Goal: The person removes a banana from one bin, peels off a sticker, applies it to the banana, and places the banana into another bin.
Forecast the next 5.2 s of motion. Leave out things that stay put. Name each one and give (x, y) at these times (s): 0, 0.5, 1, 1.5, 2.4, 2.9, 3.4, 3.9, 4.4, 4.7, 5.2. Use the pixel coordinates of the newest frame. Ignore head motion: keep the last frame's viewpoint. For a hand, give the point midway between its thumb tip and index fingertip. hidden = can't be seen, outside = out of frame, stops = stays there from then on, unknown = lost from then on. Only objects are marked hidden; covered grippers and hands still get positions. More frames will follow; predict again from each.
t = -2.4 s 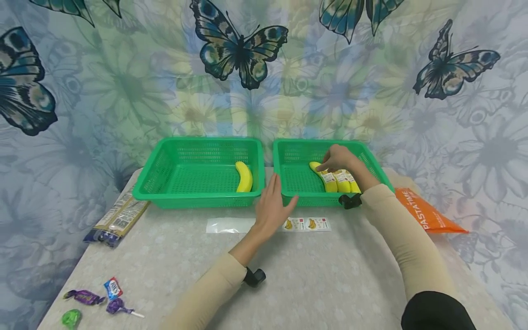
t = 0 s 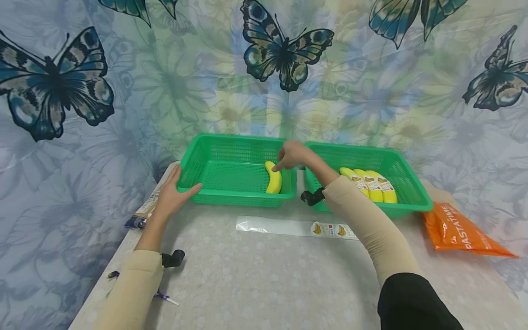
yellow banana: (275, 178) (275, 178) (275, 178) (274, 179) (270, 181) (273, 169) (285, 164) (305, 176) (317, 200) (318, 221) (315, 254)
right hand: (269, 167) (263, 166) (261, 163) (263, 169) (261, 171) (264, 159) (277, 152) (297, 162) (309, 189) (309, 208) (303, 237)

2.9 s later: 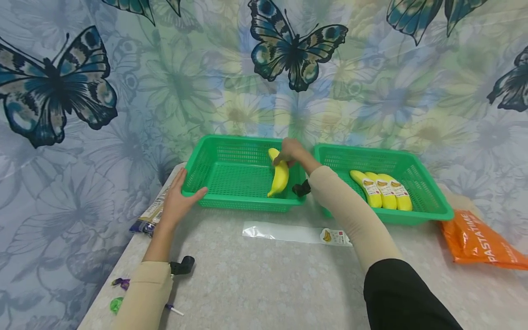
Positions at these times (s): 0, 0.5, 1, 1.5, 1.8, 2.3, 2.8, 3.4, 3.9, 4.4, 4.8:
yellow banana: (281, 172) (294, 168) (317, 181) (330, 209) (330, 230) (326, 264) (328, 280) stops
right hand: (272, 162) (286, 155) (307, 166) (320, 196) (319, 216) (313, 245) (319, 262) (319, 265) stops

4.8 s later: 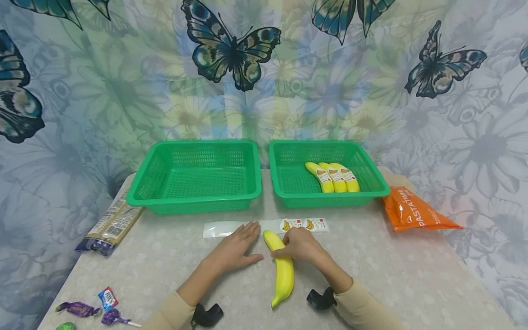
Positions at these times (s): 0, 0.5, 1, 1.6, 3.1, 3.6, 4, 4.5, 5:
white sticker with banana picture: (291, 225) (291, 225) (291, 225) (286, 224) (302, 221) (298, 225) (287, 245) (282, 256) (282, 257)
left hand: (254, 241) (253, 241) (252, 241) (252, 242) (253, 238) (267, 253) unknown
right hand: (274, 255) (274, 251) (280, 226) (279, 224) (298, 213) (295, 217) (285, 236) (278, 247) (278, 248)

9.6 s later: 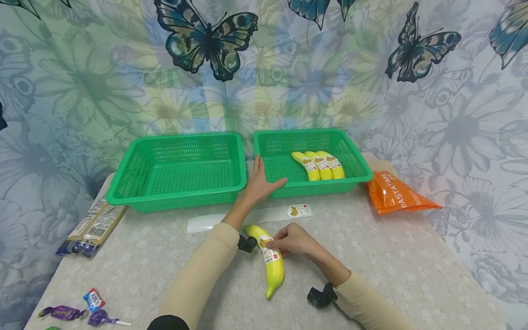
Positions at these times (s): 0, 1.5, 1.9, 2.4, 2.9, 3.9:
yellow banana: (273, 259) (309, 189) (308, 159) (302, 157) (299, 167) (297, 169)
white sticker with banana picture: (269, 250) (305, 183) (304, 154) (298, 152) (297, 164) (297, 167)
right hand: (263, 246) (298, 178) (297, 151) (292, 150) (291, 162) (293, 161)

